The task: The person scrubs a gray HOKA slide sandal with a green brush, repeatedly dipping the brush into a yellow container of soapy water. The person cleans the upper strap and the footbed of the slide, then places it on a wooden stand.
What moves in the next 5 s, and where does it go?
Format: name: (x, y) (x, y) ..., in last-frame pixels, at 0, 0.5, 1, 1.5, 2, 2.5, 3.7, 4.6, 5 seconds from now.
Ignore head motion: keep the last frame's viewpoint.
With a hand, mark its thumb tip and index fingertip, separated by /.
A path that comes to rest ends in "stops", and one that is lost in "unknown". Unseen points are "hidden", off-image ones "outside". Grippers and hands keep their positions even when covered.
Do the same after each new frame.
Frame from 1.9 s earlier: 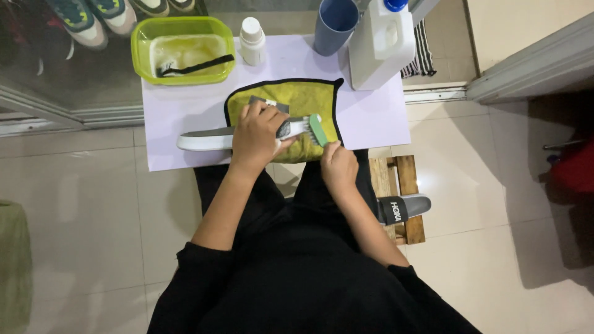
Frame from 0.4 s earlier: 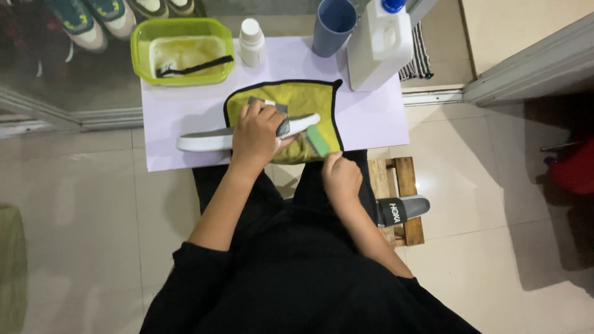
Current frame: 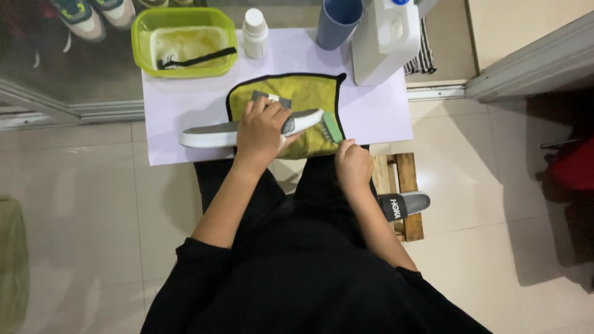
green scrub brush: (335, 133) (327, 141) (332, 124) (333, 119) (332, 125) (318, 137) (328, 132) (325, 138) (333, 126)
right hand: (350, 141)/(345, 160) (346, 145)/(344, 165) (350, 131)/(349, 149) (346, 128)/(342, 146) (347, 135)/(342, 150) (332, 144)/(330, 160) (344, 141)/(340, 159) (342, 144)/(338, 162) (346, 135)/(341, 152)

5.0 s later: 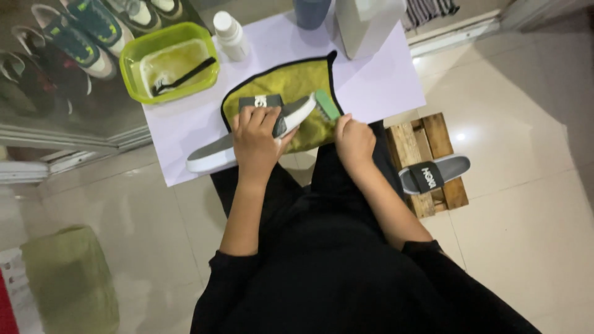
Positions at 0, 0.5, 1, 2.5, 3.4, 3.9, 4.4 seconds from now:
green scrub brush: (331, 110) (319, 128) (316, 133) (311, 121) (299, 117) (315, 99) (323, 96)
right hand: (347, 117)/(346, 135) (336, 130)/(339, 147) (333, 136)/(334, 156) (326, 127)/(328, 147) (318, 118)/(322, 136) (331, 105)/(332, 126) (339, 103)/(336, 123)

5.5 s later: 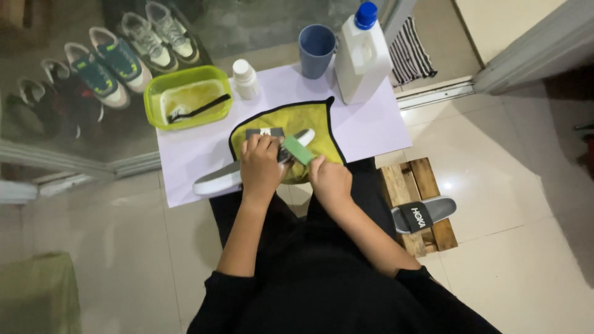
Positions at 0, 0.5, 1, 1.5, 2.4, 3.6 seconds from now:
green scrub brush: (304, 155) (320, 134) (315, 141) (308, 154) (312, 156) (320, 154)
right hand: (318, 157)/(320, 178) (334, 139)/(332, 157) (332, 144)/(333, 161) (321, 157)/(326, 173) (313, 167)/(326, 173) (323, 166)/(328, 169)

